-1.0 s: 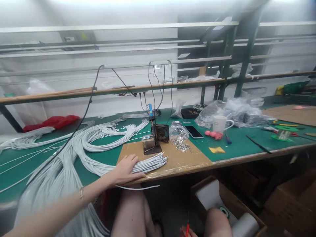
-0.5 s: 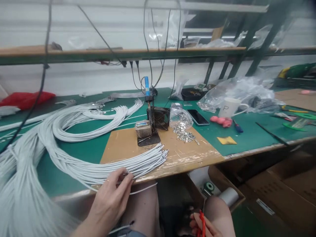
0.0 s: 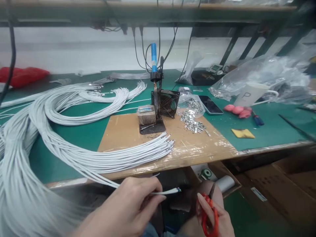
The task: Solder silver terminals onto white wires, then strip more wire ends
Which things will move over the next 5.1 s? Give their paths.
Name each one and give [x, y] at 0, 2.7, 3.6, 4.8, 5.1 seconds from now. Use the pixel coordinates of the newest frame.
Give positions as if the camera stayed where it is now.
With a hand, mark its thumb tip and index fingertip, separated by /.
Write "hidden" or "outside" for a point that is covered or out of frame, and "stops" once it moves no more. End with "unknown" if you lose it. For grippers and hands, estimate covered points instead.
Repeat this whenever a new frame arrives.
red-handled scissors: [209, 209] [179, 217] [182, 204] [213, 210] [200, 206]
small bunch of white wires: [143, 192] [142, 197] [144, 205] [141, 203] [141, 205]
left hand: [162, 195]/[158, 207] [165, 187]/[163, 193] [169, 194]/[159, 210] [165, 189]/[171, 199] [165, 188]/[160, 200]
right hand: [197, 194]/[197, 209] [170, 208]/[186, 220] [159, 191]/[174, 217] [192, 193]/[203, 218] [180, 195]/[180, 197]

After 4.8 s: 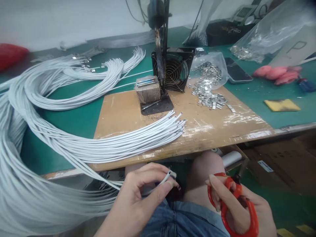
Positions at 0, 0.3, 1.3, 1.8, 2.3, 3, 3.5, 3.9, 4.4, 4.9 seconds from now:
red-handled scissors: [236, 199] [222, 198] [219, 201] [196, 216] [195, 215] [197, 217] [199, 213] [191, 212] [191, 210] [198, 209]
small bunch of white wires: [148, 192] [148, 194] [147, 200] [149, 203] [149, 203] [150, 204] [148, 203] [149, 202] [149, 201] [145, 200]
left hand: [177, 180]/[184, 191] [177, 180]/[171, 192] [181, 187]/[181, 199] [178, 190]/[178, 197] [178, 192]/[178, 197] [178, 195]/[179, 202] [178, 185]/[176, 196] [179, 186]/[175, 193] [177, 184]/[175, 192] [172, 182]/[169, 192]
right hand: [208, 180]/[220, 204] [194, 185]/[193, 185] [198, 181]/[213, 210] [184, 202]/[206, 224] [187, 204]/[209, 224] [189, 215]/[209, 224] [185, 199]/[203, 217] [188, 211]/[197, 222] [187, 202]/[203, 221] unknown

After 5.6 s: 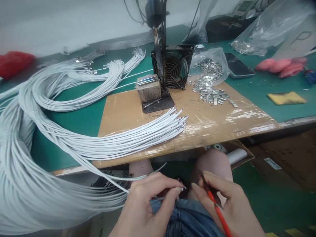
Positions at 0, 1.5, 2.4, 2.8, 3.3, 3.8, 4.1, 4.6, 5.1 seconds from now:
red-handled scissors: [213, 201] [227, 190] [245, 181] [225, 191] [208, 191] [241, 187] [236, 189] [234, 195] [213, 207]
small bunch of white wires: [153, 197] [159, 183] [159, 188] [158, 188] [159, 192] [155, 183] [157, 184] [155, 182] [152, 182]
left hand: [175, 187]/[183, 189] [192, 178]/[181, 191] [192, 182]/[184, 192] [192, 182]/[184, 194] [192, 191]/[182, 204] [183, 177]/[186, 186] [182, 177]/[179, 175] [179, 169]/[185, 179] [181, 173]/[177, 180]
right hand: [191, 187]/[206, 202] [202, 179]/[197, 180] [212, 165]/[222, 190] [198, 180]/[208, 207] [186, 176]/[200, 203] [216, 166]/[228, 197] [210, 173]/[212, 187] [205, 183]/[206, 190] [191, 192]/[199, 206]

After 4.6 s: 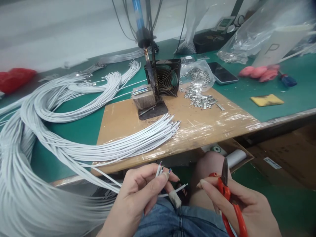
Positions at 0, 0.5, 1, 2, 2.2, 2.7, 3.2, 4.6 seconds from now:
red-handled scissors: [225, 194] [207, 207] [193, 207] [193, 203] [192, 203] [193, 204] [190, 200] [192, 204]
small bunch of white wires: [151, 184] [148, 185] [148, 188] [149, 190] [149, 190] [150, 190] [151, 188] [148, 193]
left hand: [172, 170]/[179, 180] [174, 174]/[171, 181] [175, 172]/[171, 181] [175, 176]/[173, 184] [175, 176]/[173, 183] [176, 176]/[173, 185] [178, 173]/[175, 182] [170, 178]/[173, 188]
right hand: [199, 184]/[201, 191] [186, 194]/[195, 207] [181, 193]/[203, 215] [184, 192]/[205, 216] [186, 192]/[203, 214] [186, 192]/[203, 215] [184, 185]/[196, 209] [179, 198]/[199, 209]

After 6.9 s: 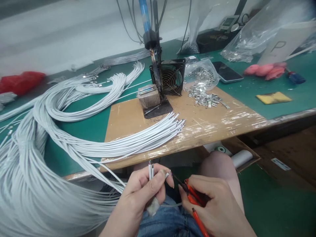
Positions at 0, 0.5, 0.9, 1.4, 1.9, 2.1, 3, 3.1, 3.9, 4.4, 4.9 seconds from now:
red-handled scissors: [193, 199] [191, 198] [191, 198] [193, 199] [193, 200] [191, 200] [191, 201] [191, 201] [190, 200] [189, 196] [251, 182]
left hand: [166, 167]/[172, 184] [166, 167]/[172, 184] [167, 169]/[173, 184] [165, 169]/[170, 187] [167, 169]/[171, 186] [167, 170]/[172, 187] [166, 172]/[172, 191] [166, 172]/[172, 191] [166, 171]/[173, 190] [169, 167]/[178, 181] [164, 168]/[172, 185]
right hand: [189, 195]/[207, 205] [188, 189]/[207, 202] [189, 189]/[208, 203] [186, 188]/[205, 205] [187, 190]/[208, 204] [189, 192]/[206, 207] [189, 188]/[207, 209] [189, 188]/[207, 209] [187, 183]/[200, 209] [179, 184]/[190, 206] [223, 163]/[239, 189]

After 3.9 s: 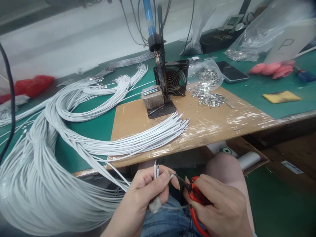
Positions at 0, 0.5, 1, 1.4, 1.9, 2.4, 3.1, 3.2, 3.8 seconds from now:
red-handled scissors: [195, 199] [193, 195] [258, 182] [232, 183] [219, 182] [208, 184] [213, 185] [212, 186] [211, 189]
small bunch of white wires: [155, 184] [156, 180] [154, 181] [156, 178] [159, 181] [161, 185] [161, 184] [161, 184] [162, 187]
left hand: [171, 169]/[178, 187] [174, 165]/[183, 178] [169, 166]/[176, 183] [172, 163]/[178, 177] [176, 167]/[180, 183] [182, 176]/[181, 193] [181, 174]/[179, 186] [182, 175]/[178, 187] [185, 180]/[179, 190]
right hand: [191, 182]/[205, 207] [184, 183]/[195, 204] [228, 163]/[245, 189] [209, 168]/[224, 191] [196, 173]/[195, 173] [191, 164]/[193, 173] [189, 173]/[187, 175] [188, 173]/[187, 174] [186, 178]/[179, 175]

